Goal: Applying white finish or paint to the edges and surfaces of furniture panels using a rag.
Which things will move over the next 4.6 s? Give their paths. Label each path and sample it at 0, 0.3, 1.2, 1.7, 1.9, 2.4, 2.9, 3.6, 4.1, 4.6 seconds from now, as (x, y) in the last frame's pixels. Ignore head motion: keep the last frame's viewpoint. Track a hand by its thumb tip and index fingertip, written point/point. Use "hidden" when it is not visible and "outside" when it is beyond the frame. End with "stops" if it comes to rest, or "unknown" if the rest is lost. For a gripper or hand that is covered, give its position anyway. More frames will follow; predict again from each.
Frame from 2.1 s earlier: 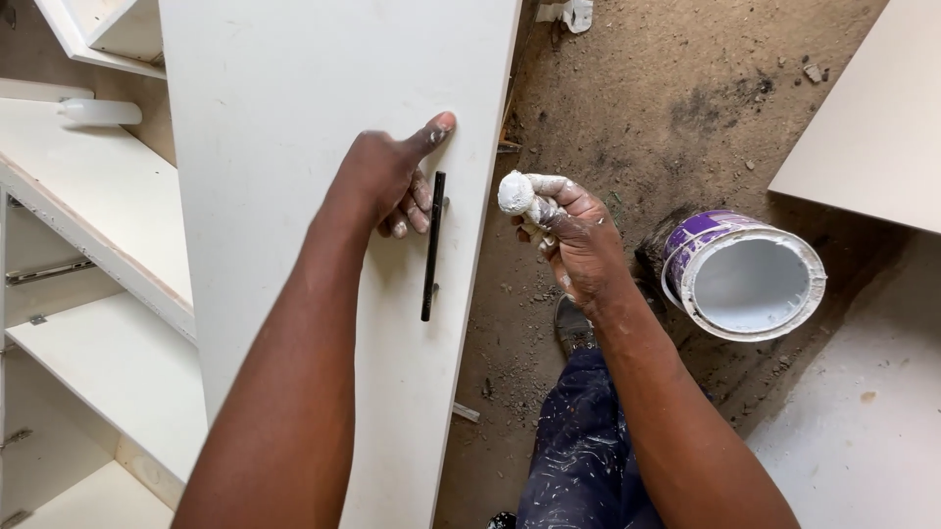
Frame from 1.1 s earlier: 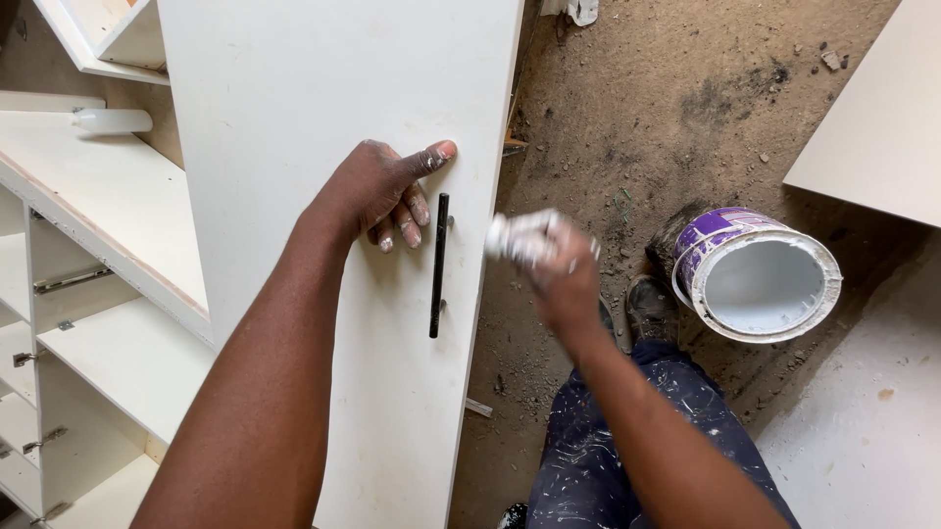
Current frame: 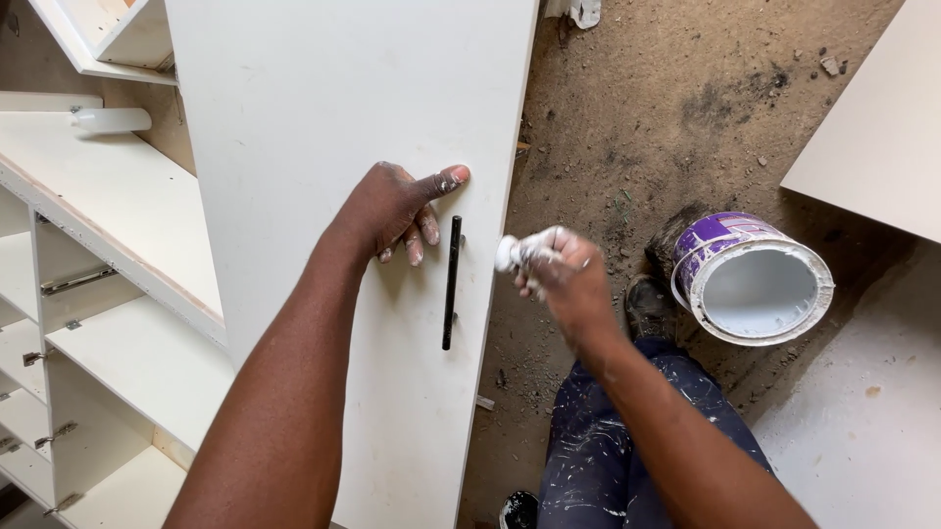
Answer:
paint-soaked white rag: (519, 257) (532, 138) (485, 347) (523, 246) (508, 335) (511, 302) (525, 417) (786, 296) (784, 276) (776, 296)
left hand: (465, 173)/(431, 236) (464, 181)/(430, 244) (464, 183)/(430, 244) (469, 187)/(435, 248) (465, 192)/(433, 250) (458, 197)/(439, 252) (454, 192)/(440, 246) (725, 465)/(712, 430) (727, 458)/(716, 433) (713, 455)/(705, 431)
right hand: (523, 251)/(519, 248) (548, 126)/(536, 127) (508, 361)/(497, 326) (529, 248)/(529, 243) (511, 346)/(511, 335) (516, 304)/(515, 305) (530, 428)/(523, 416) (782, 306)/(799, 287) (787, 292)/(781, 293) (798, 286)/(787, 289)

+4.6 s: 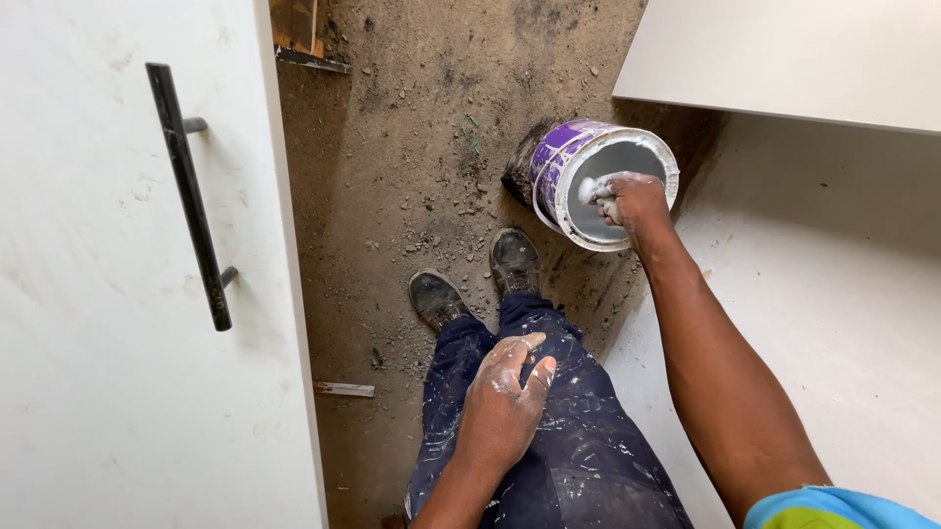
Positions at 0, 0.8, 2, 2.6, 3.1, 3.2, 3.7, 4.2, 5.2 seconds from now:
paint-soaked white rag: (597, 194) (602, 168) (596, 205) (371, 284) (313, 284) (308, 284) (311, 324) (319, 276) (266, 18)
left hand: (547, 367)/(539, 343) (544, 366)/(537, 344) (522, 361)/(532, 353) (185, 124)/(160, 206) (57, 51)/(144, 163) (61, 52)/(149, 165) (57, 34)/(137, 154) (31, 14)/(133, 149) outside/(128, 162)
right hand: (613, 178)/(605, 185) (613, 162)/(597, 169) (600, 175)/(598, 194) (386, 292)/(372, 261) (320, 291)/(309, 274) (318, 295)/(303, 279) (326, 334)/(316, 325) (354, 295)/(368, 281) outside

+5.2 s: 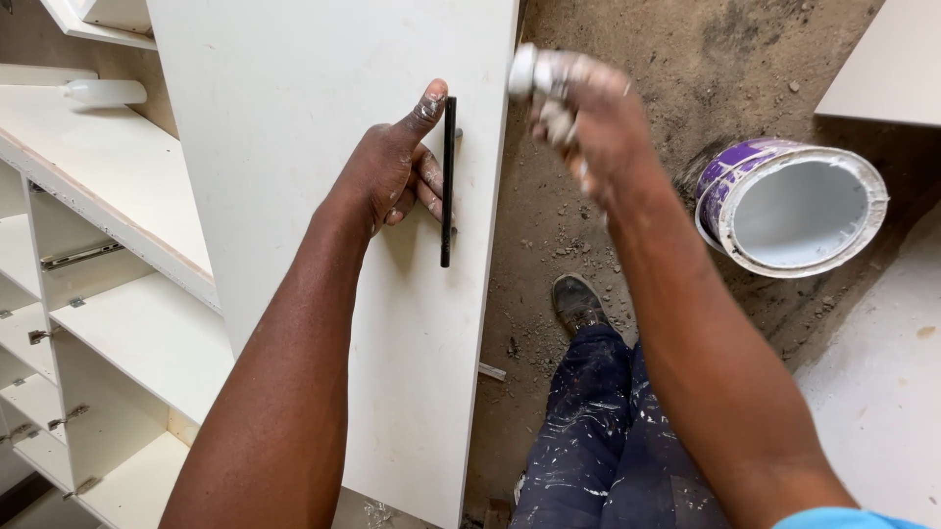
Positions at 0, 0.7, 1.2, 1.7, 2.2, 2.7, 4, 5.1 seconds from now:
paint-soaked white rag: (535, 82) (515, 223) (528, 67) (511, 168) (495, 342) (493, 378) (884, 121) (934, 55)
left hand: (428, 83)/(441, 185) (439, 52)/(440, 162) (451, 73)/(443, 168) (455, 94)/(440, 168) (442, 53)/(449, 73) (417, 348)/(421, 313) (829, 308)/(789, 246) (822, 181)/(808, 130)
right hand: (561, 71)/(536, 60) (513, 224)/(510, 218) (519, 62)/(549, 46) (504, 169)/(510, 161) (497, 352)/(494, 348) (505, 383)/(499, 377) (897, 127)/(881, 122) outside

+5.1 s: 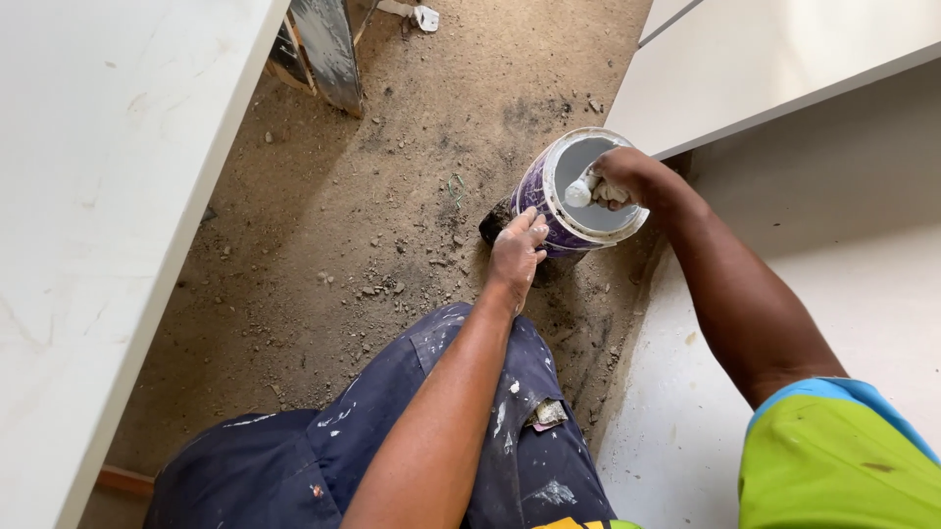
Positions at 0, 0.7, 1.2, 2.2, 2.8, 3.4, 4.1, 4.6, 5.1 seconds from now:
paint-soaked white rag: (587, 193) (584, 198) (587, 199) (582, 185) (442, 259) (233, 398) (204, 478) (190, 429) (172, 404)
left hand: (546, 228)/(531, 206) (553, 220)/(539, 200) (549, 220)/(538, 201) (538, 211)/(533, 192) (379, 371)/(384, 329) outside outside outside outside
right hand: (598, 166)/(597, 180) (592, 177)/(594, 186) (584, 178)/(590, 186) (576, 162)/(580, 178) (459, 257)/(428, 226) (229, 394)/(221, 357) (193, 471)/(199, 426) (178, 445)/(202, 415) (161, 410)/(176, 396)

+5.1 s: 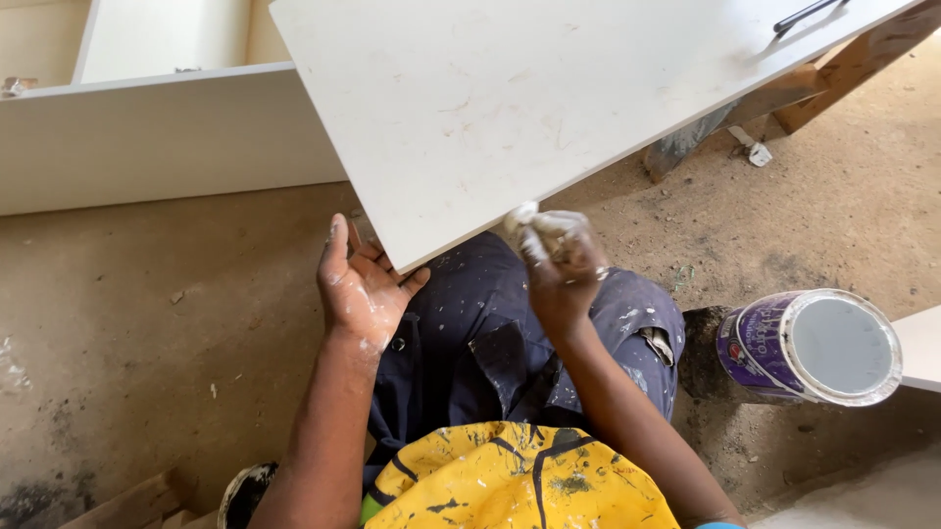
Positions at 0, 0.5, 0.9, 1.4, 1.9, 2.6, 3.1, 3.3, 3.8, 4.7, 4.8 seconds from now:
paint-soaked white rag: (531, 226) (601, 173) (614, 166) (512, 232) (473, 254) (504, 244) (530, 219) (622, 175) (653, 157) (482, 286) (502, 281)
left hand: (327, 211)/(380, 233) (371, 226)/(375, 219) (383, 224)/(376, 211) (386, 226)/(382, 217) (387, 222)/(381, 218) (387, 226)/(384, 223) (383, 218)/(379, 215) (384, 221)/(382, 216) (387, 217)/(387, 209) (344, 192)/(380, 197) (302, 206)/(374, 210)
right hand: (525, 225)/(536, 224) (598, 165)/(604, 170) (606, 162)/(619, 160) (495, 225)/(516, 224) (461, 244)/(474, 255) (480, 227)/(500, 235) (525, 212)/(530, 216) (615, 166)/(618, 176) (658, 151)/(662, 155) (498, 273)/(485, 265) (516, 272)/(503, 257)

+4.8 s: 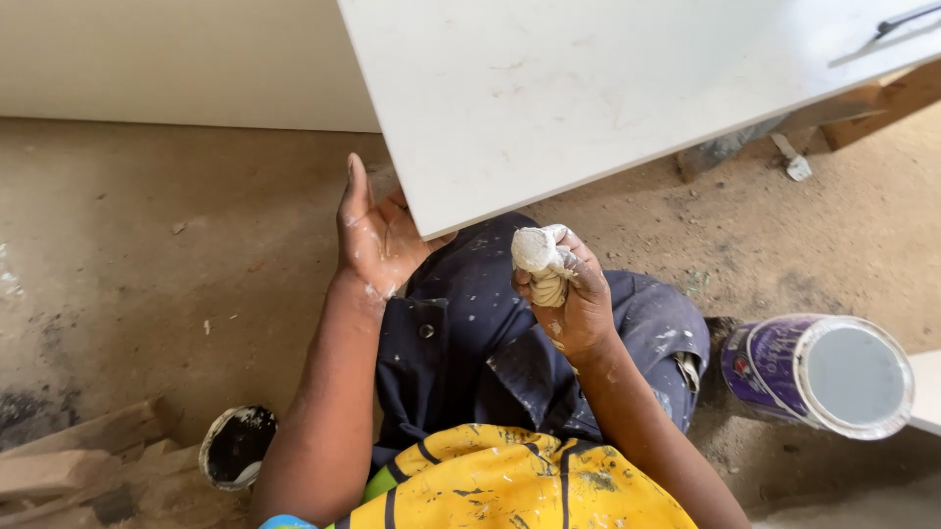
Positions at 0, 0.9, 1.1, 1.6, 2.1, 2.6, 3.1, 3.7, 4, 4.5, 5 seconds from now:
paint-soaked white rag: (540, 263) (780, 361) (775, 374) (751, 397) (653, 491) (886, 497) (754, 462) (772, 469) (764, 460) (775, 456) hidden
left hand: (348, 156)/(417, 173) (691, 280)/(698, 298) (710, 299)/(714, 292) (714, 339)/(726, 323) (606, 446)/(620, 447) (707, 481)/(718, 475) (777, 476)/(770, 467) (764, 475)/(757, 465) (764, 483)/(759, 475) (769, 487)/(763, 479) (755, 482)/(747, 473)
right hand: (557, 256)/(545, 240) (809, 363)/(802, 343) (797, 372)/(800, 359) (757, 398)/(763, 392) (662, 506)/(660, 490) (883, 507)/(888, 501) (758, 470)/(748, 477) (792, 473)/(778, 466) (775, 464)/(767, 459) (778, 452)/(792, 461) (756, 457)/(750, 466)

